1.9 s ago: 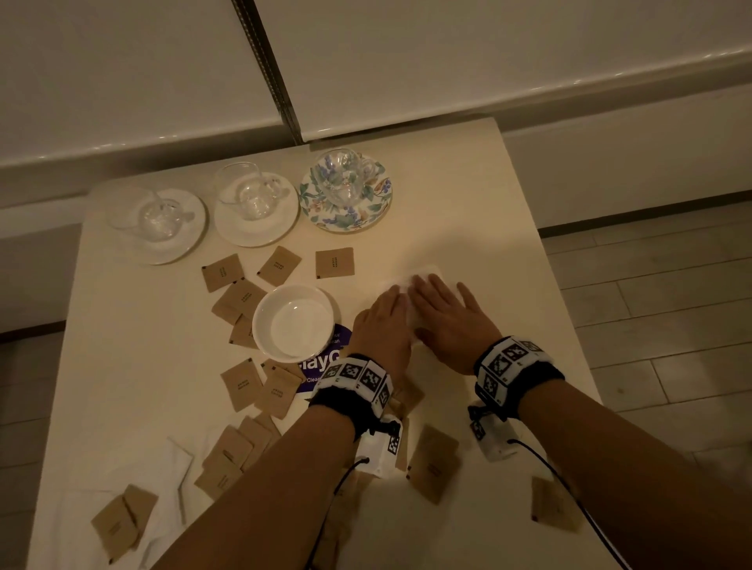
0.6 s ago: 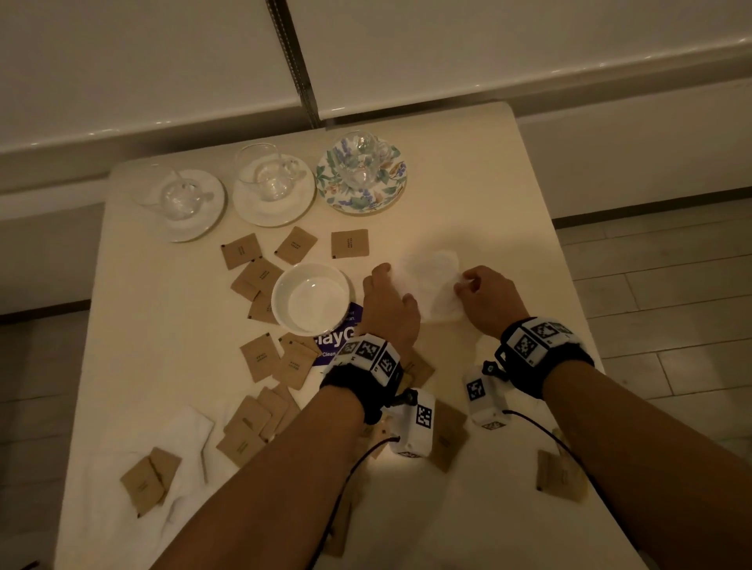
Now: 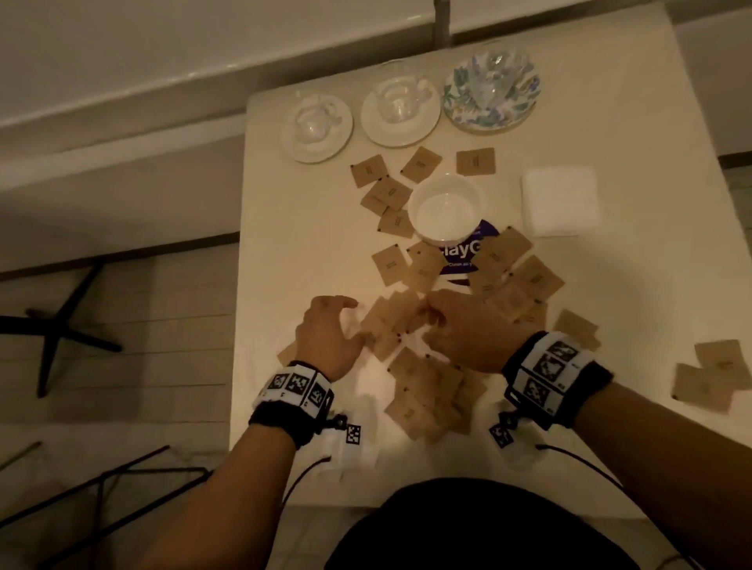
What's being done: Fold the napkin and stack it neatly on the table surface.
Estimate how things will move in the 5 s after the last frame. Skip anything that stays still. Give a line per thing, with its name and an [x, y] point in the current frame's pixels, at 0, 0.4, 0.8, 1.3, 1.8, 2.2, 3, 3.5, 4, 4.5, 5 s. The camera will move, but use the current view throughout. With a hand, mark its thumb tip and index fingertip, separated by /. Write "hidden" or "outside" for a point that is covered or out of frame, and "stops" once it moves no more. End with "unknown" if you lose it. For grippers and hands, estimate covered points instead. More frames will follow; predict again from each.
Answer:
white paper napkin: hidden [325, 418] [339, 397] [358, 333] [400, 290] [416, 316] [417, 333] [451, 315] [446, 294] [449, 293] [457, 293]
brown paper packet: [288, 354] [310, 349] [330, 345] hidden hidden hidden hidden hidden hidden hidden hidden
left hand: [366, 333]/[357, 306] [320, 365]/[291, 327] [341, 359]/[326, 333] [346, 297]/[351, 298] [411, 300]/[389, 254] [416, 298]/[407, 279] [387, 286]/[382, 292] [432, 293]/[418, 283] [421, 302]/[409, 256] [448, 296]/[446, 268] [450, 284]/[449, 281]
right hand: [421, 334]/[418, 316] [357, 461]/[323, 375] [359, 397]/[357, 380] [380, 328]/[389, 325] [406, 326]/[431, 293] [435, 306]/[447, 289] [444, 345]/[455, 344] [469, 285]/[471, 291] [479, 285]/[478, 282] [478, 287]/[473, 284] [471, 288]/[490, 238]

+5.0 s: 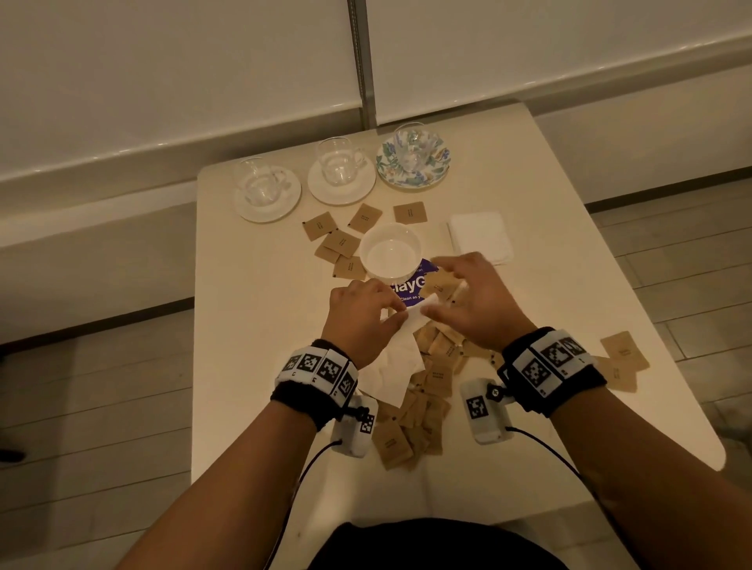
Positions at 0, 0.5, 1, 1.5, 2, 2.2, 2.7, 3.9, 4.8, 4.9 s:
white paper napkin: [414, 314] [403, 316] [443, 286] [488, 232] [480, 237] [478, 237] [476, 233] [481, 238] stops
white paper napkin: [394, 368] [394, 368] [394, 368] [394, 368] [394, 368] [394, 368] [394, 368] [370, 325] [356, 357] [371, 358]
left hand: [406, 308]/[404, 307] [398, 314]/[395, 316] [421, 266]/[420, 270] [464, 227]/[465, 233] [455, 234]/[454, 238] [458, 240]/[455, 244] [463, 256]/[469, 231] [369, 342]/[337, 316] [361, 332]/[366, 298] [372, 330]/[373, 300]
right hand: [424, 309]/[432, 267] [404, 317]/[399, 309] [455, 287]/[455, 280] [506, 229]/[512, 218] [492, 230]/[495, 220] [491, 233]/[496, 222] [478, 245]/[472, 226] [382, 337]/[379, 324] [398, 343]/[409, 343] [405, 345]/[418, 345]

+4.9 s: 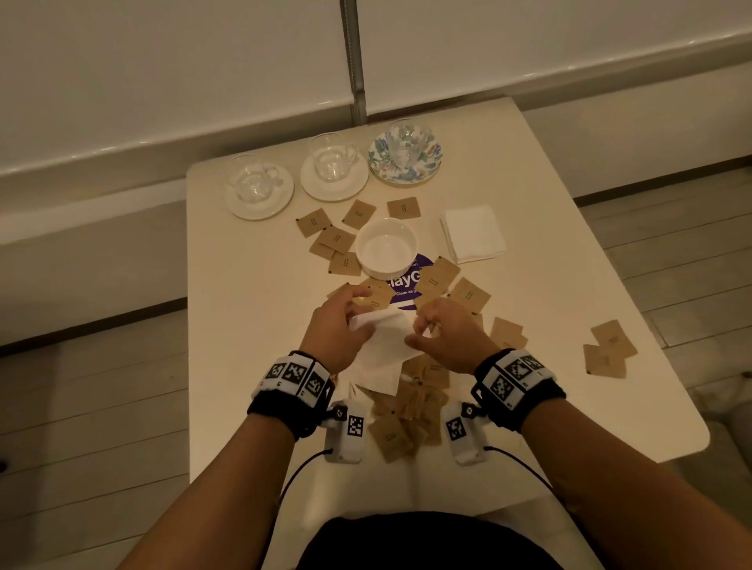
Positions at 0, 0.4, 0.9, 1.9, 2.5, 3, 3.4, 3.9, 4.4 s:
white paper napkin: [382, 347] [434, 283] [451, 289] [442, 288] [441, 303] [419, 305] [448, 280] [493, 223] [480, 226]
left hand: [371, 324]/[371, 294] [413, 269]/[396, 233] [422, 296]/[411, 265] [412, 294]/[408, 261] [418, 284]/[421, 276] [410, 280]/[412, 283] [426, 252]/[426, 255] [465, 216]/[461, 223] [458, 222]/[443, 213]
right hand: [404, 338]/[417, 338] [446, 291]/[453, 296] [466, 285]/[467, 269] [458, 286]/[461, 278] [444, 293]/[443, 286] [431, 308]/[430, 285] [438, 305]/[434, 281] [509, 244]/[515, 232] [487, 243]/[499, 232]

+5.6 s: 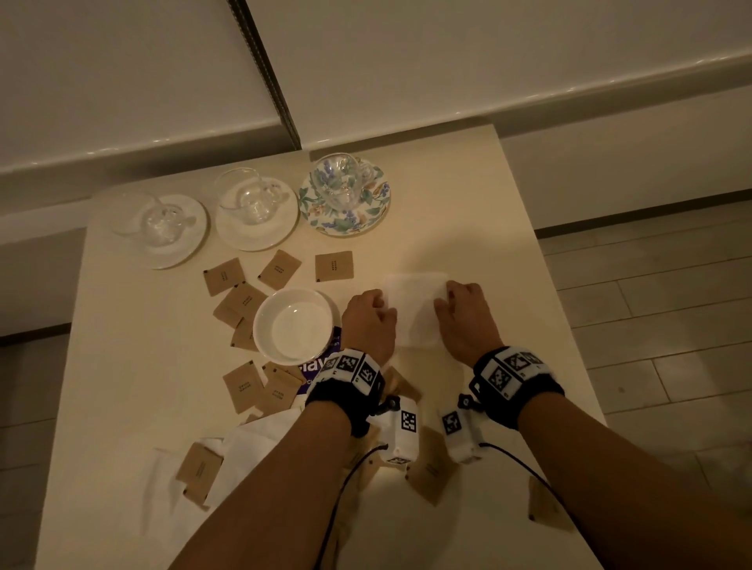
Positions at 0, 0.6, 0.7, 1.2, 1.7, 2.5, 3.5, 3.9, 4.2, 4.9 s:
white paper napkin: [259, 441] [259, 441] [259, 441] [261, 477] [260, 469] [281, 442] [376, 361] [415, 312] [411, 307] [408, 299]
left hand: [390, 307]/[379, 291] [339, 405]/[342, 393] [295, 434]/[290, 403] [252, 463]/[244, 453] [230, 464]/[242, 429] [268, 402]/[264, 402] [356, 328]/[353, 333] [390, 290]/[386, 301] [391, 290]/[385, 299] [393, 331]/[403, 291]
right hand: [438, 298]/[445, 286] [381, 357]/[378, 351] [346, 403]/[345, 404] [270, 446]/[295, 413] [298, 428]/[294, 433] [308, 426]/[312, 430] [396, 351]/[395, 351] [434, 298]/[443, 304] [429, 297]/[438, 303] [413, 319]/[415, 285]

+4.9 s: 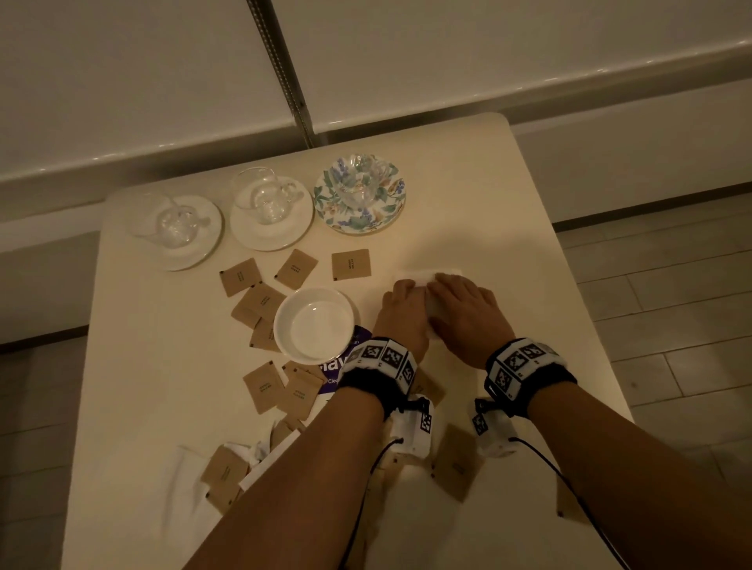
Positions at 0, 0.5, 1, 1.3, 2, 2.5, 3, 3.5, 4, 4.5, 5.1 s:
white paper napkin: hidden hidden [294, 502] [289, 505] [336, 435] [350, 422] [390, 399] [413, 396] [442, 352] [438, 308] [434, 305]
left hand: [413, 328]/[422, 288] [398, 362]/[409, 350] [291, 475]/[290, 446] [286, 465]/[285, 462] [336, 414]/[334, 411] [366, 393]/[360, 398] [399, 390]/[405, 356] [414, 403]/[416, 370] [414, 330]/[409, 333] [409, 298]/[408, 309] [406, 293]/[396, 284]
right hand: [433, 316]/[433, 281] [431, 328]/[433, 307] [323, 448]/[323, 429] [303, 466]/[311, 428] [353, 417]/[349, 415] [358, 400]/[372, 397] [395, 389]/[397, 381] [417, 397]/[416, 397] [462, 343]/[459, 340] [459, 298]/[469, 289] [453, 293]/[465, 284]

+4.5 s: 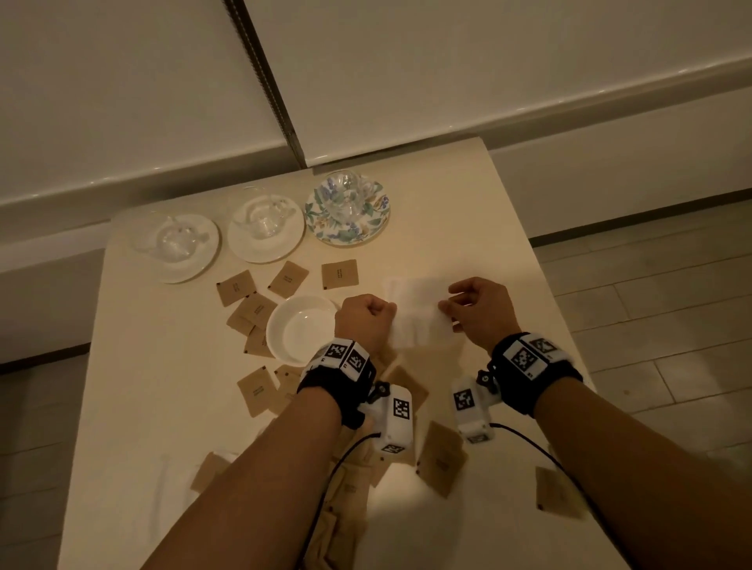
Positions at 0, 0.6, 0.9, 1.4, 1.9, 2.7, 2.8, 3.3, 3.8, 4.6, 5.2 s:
white paper napkin: [176, 488] [176, 488] [176, 488] [176, 488] [202, 509] [238, 491] [247, 485] [310, 467] [343, 458] [289, 439] [277, 438]
left hand: [392, 303]/[392, 313] [390, 299]/[381, 290] [394, 322]/[402, 290] [405, 338]/[412, 313] [188, 477]/[172, 445] [208, 469]/[215, 435] [220, 454]/[228, 428] [283, 413]/[294, 417] [333, 456]/[324, 404] [294, 427]/[283, 391] [297, 440]/[286, 411]
right hand: [440, 303]/[448, 293] [434, 298]/[445, 290] [415, 324]/[412, 291] [432, 316]/[437, 289] [277, 470]/[279, 445] [254, 468]/[260, 467] [271, 456]/[274, 463] [342, 432]/[343, 436] [379, 413]/[356, 421] [303, 438]/[317, 416] [289, 412]/[294, 431]

